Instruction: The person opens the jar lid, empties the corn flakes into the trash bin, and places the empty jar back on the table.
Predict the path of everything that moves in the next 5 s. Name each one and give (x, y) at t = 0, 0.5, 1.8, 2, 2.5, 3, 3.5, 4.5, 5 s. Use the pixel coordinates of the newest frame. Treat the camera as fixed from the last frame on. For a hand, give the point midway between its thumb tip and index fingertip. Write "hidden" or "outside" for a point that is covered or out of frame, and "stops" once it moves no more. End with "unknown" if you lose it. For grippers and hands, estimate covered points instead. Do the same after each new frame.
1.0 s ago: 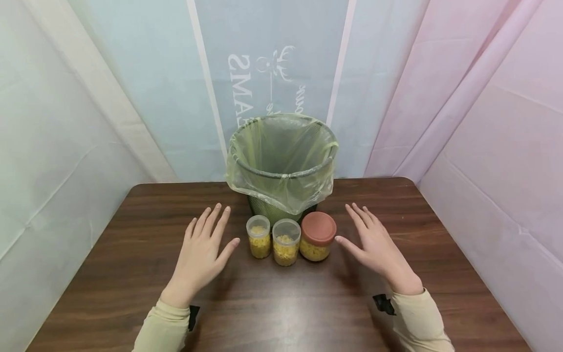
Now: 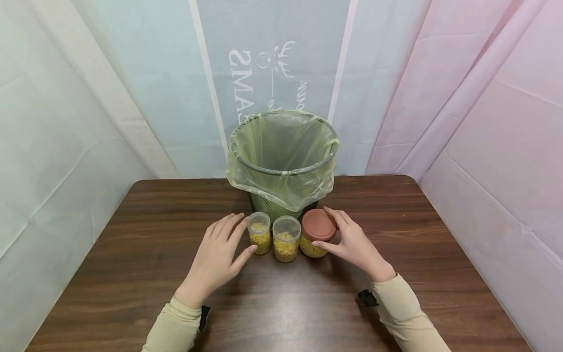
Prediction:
clear jar of corn flakes: (316, 240) (316, 240) (323, 252) (321, 252) (312, 245) (301, 238) (296, 234) stops
reddish-brown jar lid: (318, 224) (319, 224) (335, 237) (335, 237) (330, 230) (324, 222) (318, 218) stops
left hand: (255, 234) (253, 234) (263, 238) (271, 241) (286, 247) (293, 246) (295, 240) stops
right hand: (324, 227) (324, 227) (338, 240) (339, 239) (336, 232) (330, 224) (322, 217) (308, 211) (307, 213)

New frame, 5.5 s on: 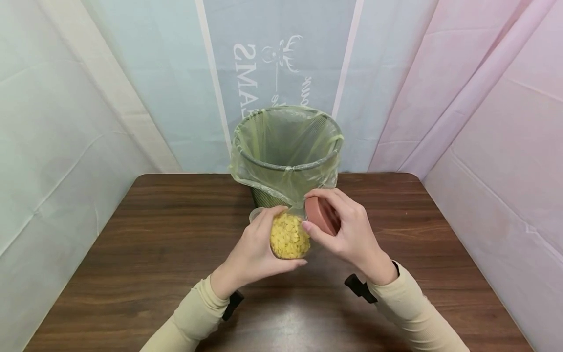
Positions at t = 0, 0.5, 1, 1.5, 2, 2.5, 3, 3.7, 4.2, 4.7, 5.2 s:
right hand: (311, 212) (311, 204) (313, 200) (313, 204) (312, 208) (309, 201) (315, 202) (316, 208) (318, 214) (318, 216) (320, 199)

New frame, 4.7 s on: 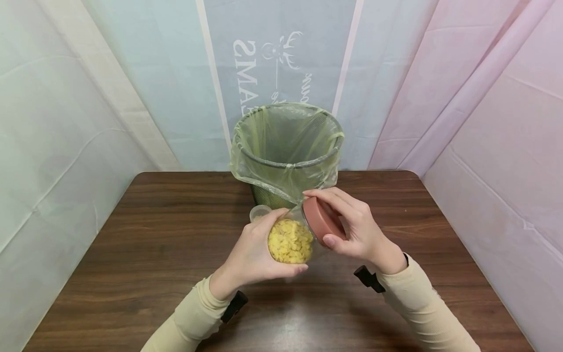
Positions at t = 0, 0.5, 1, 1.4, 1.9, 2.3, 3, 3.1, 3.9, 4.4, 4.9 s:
right hand: (319, 214) (321, 197) (318, 200) (318, 204) (319, 208) (319, 203) (320, 201) (320, 202) (321, 210) (322, 210) (323, 206)

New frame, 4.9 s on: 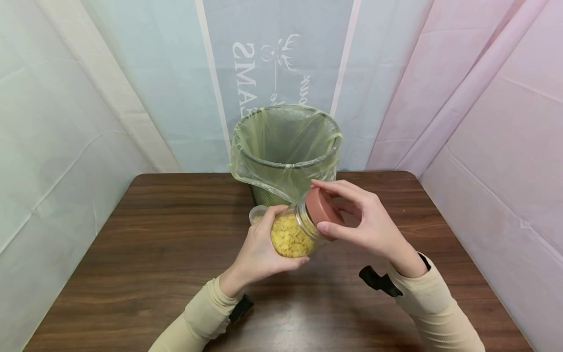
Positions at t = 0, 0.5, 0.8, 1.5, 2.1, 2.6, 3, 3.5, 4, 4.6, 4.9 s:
clear jar of corn flakes: (297, 229) (295, 228) (294, 220) (273, 209) (257, 205) (246, 206) (237, 206) (233, 208) stops
reddish-brown jar lid: (325, 211) (328, 207) (335, 205) (353, 199) (363, 196) (363, 195) (363, 193) (361, 192) (359, 187) (354, 181) (354, 181)
left hand: (303, 237) (302, 235) (299, 231) (280, 218) (263, 212) (255, 211) (247, 211) (242, 213) stops
right hand: (322, 205) (328, 198) (335, 195) (355, 191) (364, 187) (363, 186) (364, 184) (364, 183) (361, 180) (355, 175) (356, 176)

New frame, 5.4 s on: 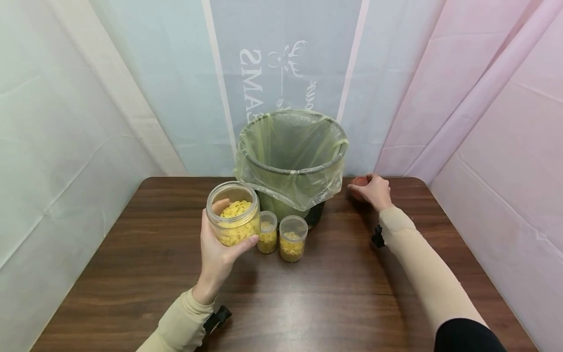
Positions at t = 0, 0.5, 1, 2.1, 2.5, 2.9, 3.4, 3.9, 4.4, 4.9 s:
clear jar of corn flakes: (234, 215) (234, 216) (234, 216) (233, 216) (233, 214) (230, 212) (229, 208) (230, 202) (232, 196) (233, 193)
right hand: (364, 182) (363, 184) (361, 183) (359, 183) (361, 181) (370, 174) (381, 173) (378, 169) (368, 162) (351, 152)

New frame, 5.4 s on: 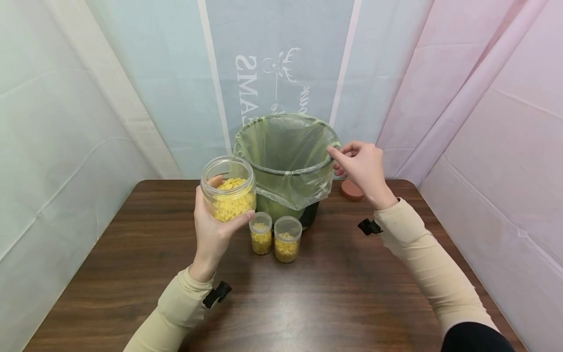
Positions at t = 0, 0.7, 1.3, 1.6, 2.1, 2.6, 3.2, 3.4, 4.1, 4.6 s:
clear jar of corn flakes: (230, 191) (230, 182) (225, 158) (225, 150) (228, 139) (235, 134) (241, 128) (243, 127) (249, 128) (252, 130)
left hand: (239, 195) (235, 187) (230, 165) (230, 156) (233, 143) (235, 139) (242, 128) (244, 128) (248, 126) (253, 126)

